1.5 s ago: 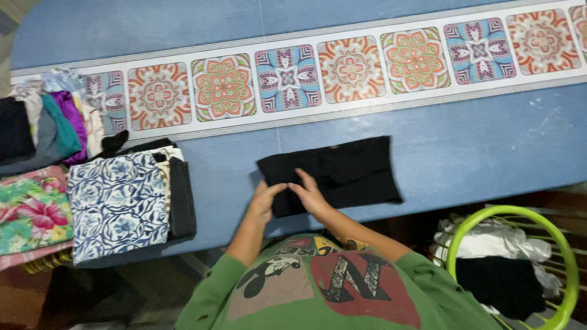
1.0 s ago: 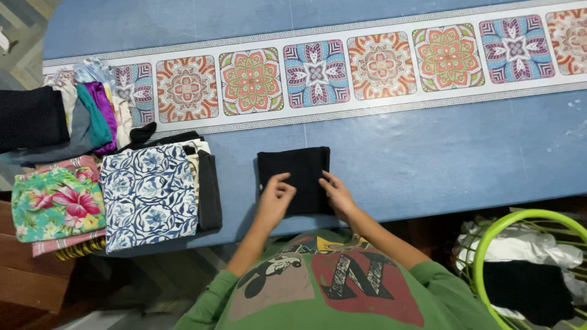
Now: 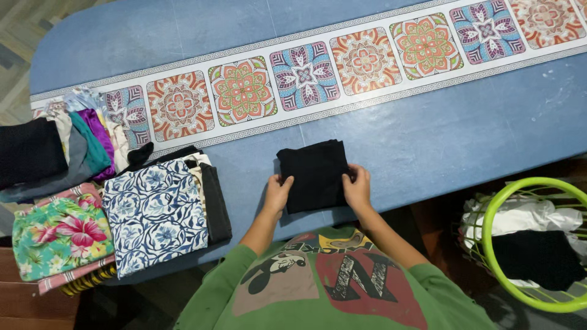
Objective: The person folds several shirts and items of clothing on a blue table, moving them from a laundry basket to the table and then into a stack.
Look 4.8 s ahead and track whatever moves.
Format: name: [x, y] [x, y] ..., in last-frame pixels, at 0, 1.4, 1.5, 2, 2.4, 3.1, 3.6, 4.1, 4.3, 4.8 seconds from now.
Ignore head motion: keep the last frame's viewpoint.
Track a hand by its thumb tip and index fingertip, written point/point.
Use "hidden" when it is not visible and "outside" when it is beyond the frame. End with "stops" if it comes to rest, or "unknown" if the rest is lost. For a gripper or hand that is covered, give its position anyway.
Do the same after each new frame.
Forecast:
black Bench Originals T-shirt: [314, 176] [308, 176] [309, 180] [272, 190] [172, 213] [157, 221] stops
left hand: [292, 176]/[286, 175] [295, 191]/[277, 195] [295, 190]/[275, 194] [239, 203]/[229, 196] [132, 233]/[124, 225] [174, 242]/[162, 211] [189, 241]/[176, 210] [398, 296]/[416, 274] [453, 294]/[465, 279] [541, 238]/[527, 230]
right hand: [344, 173]/[350, 164] [324, 183]/[337, 168] [323, 183]/[334, 168] [290, 178]/[287, 169] [191, 199]/[201, 183] [152, 230]/[158, 198] [219, 239]/[224, 208] [439, 328]/[457, 310] outside [582, 285]/outside

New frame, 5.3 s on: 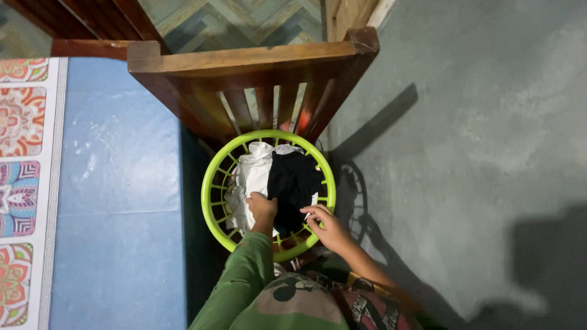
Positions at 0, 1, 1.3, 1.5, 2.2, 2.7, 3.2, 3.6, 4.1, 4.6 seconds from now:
black T-shirt with moon print: [293, 186] [251, 226] outside outside outside outside outside outside outside outside
left hand: [277, 199]/[265, 198] outside outside outside outside outside outside outside outside outside
right hand: [308, 220]/[302, 211] [276, 253]/[248, 257] outside outside outside outside outside outside outside outside

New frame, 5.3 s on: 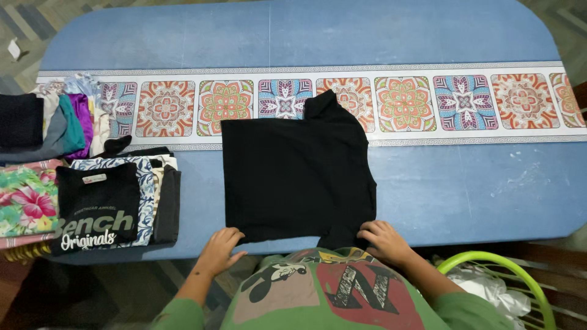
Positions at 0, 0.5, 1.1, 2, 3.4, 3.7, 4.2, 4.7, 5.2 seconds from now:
black T-shirt with moon print: [299, 179] [297, 182] [295, 173] [300, 171] [294, 184] [290, 184] [298, 181] [297, 194] [297, 194]
left hand: [245, 253]/[243, 235] [233, 235]/[232, 230] [225, 194]/[224, 195] [225, 212]/[221, 216] [245, 218]/[240, 195] [245, 218]/[240, 194] [243, 216]/[238, 193] [246, 217]/[240, 194] [256, 223]/[252, 200]
right hand: [371, 249]/[360, 235] [374, 213]/[374, 209] [377, 184]/[371, 185] [385, 206]/[387, 211] [350, 192]/[354, 183] [340, 173]/[351, 167] [320, 230]/[319, 221] [306, 230]/[315, 208] [355, 222]/[365, 202]

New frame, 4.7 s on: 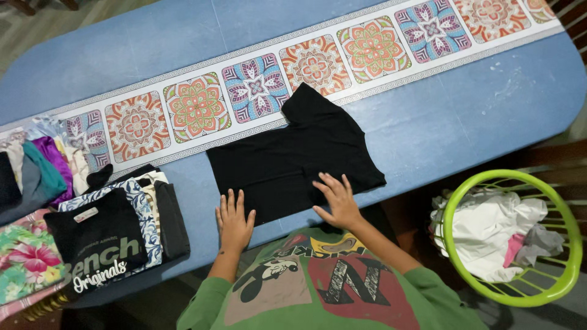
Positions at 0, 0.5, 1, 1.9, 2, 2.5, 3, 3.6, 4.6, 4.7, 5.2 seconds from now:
black T-shirt with moon print: [293, 165] [293, 165] [293, 165] [266, 176] [264, 183] [276, 183] [289, 178] [285, 185] [298, 186] stops
left hand: [253, 211]/[241, 190] [265, 214]/[254, 194] [249, 231]/[239, 214] [204, 176]/[200, 175] [203, 195]/[200, 193] [210, 190]/[199, 180] [243, 187]/[228, 165] [323, 204]/[320, 183] [310, 166]/[297, 157] [315, 174]/[304, 159] [221, 214]/[206, 215]
right hand: [314, 207]/[317, 183] [360, 185]/[363, 163] [361, 171]/[359, 162] [321, 127]/[327, 121] [336, 162]/[344, 160] [343, 142]/[353, 145] [355, 128]/[361, 135] [348, 199]/[345, 194] [333, 146]/[337, 135] [326, 162]/[326, 142] [295, 192]/[289, 173]

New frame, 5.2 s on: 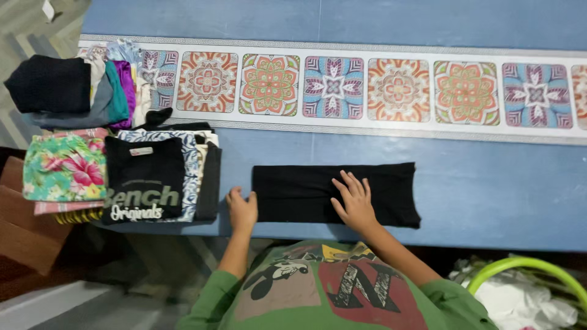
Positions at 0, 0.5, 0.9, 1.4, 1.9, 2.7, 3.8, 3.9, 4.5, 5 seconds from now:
black T-shirt with moon print: [332, 194] [331, 188] [327, 184] [325, 188] [326, 185] [300, 187] [302, 187] [301, 186] [324, 209] [243, 217]
left hand: [253, 192]/[239, 188] [267, 187]/[264, 181] [276, 201]/[281, 183] [272, 198]/[268, 185] [279, 184]/[276, 185] [297, 188]/[289, 181] [295, 179]/[282, 164] [295, 183]/[288, 171] [309, 238]/[301, 216] [216, 234]/[214, 215]
right hand: [332, 199]/[334, 179] [273, 186]/[273, 177] [291, 185]/[303, 179] [295, 188]/[303, 172] [284, 190]/[285, 175] [312, 188]/[309, 188] [311, 190]/[324, 173] [324, 189]/[319, 182] [340, 199]/[331, 203] [263, 190]/[254, 198]

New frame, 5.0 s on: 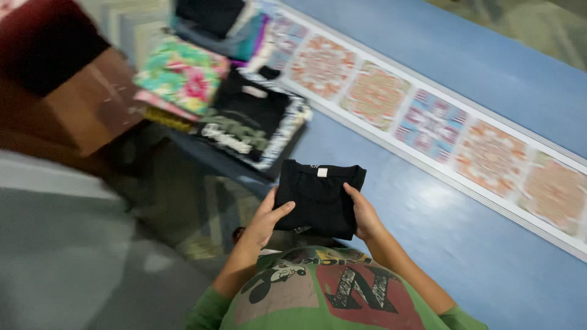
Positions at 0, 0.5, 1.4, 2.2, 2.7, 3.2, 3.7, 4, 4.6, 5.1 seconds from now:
black T-shirt with moon print: [318, 200] [206, 145] [162, 80] [162, 80] [162, 80] hidden hidden hidden hidden hidden
left hand: [292, 203]/[291, 185] [169, 135]/[172, 128] [161, 87]/[157, 56] [181, 91]/[182, 54] [254, 215]/[272, 198] [329, 300]/[344, 287] outside outside outside outside
right hand: [347, 184]/[331, 188] [244, 132]/[242, 121] [178, 83]/[203, 63] [184, 99]/[202, 76] [251, 241]/[272, 231] outside outside outside outside outside

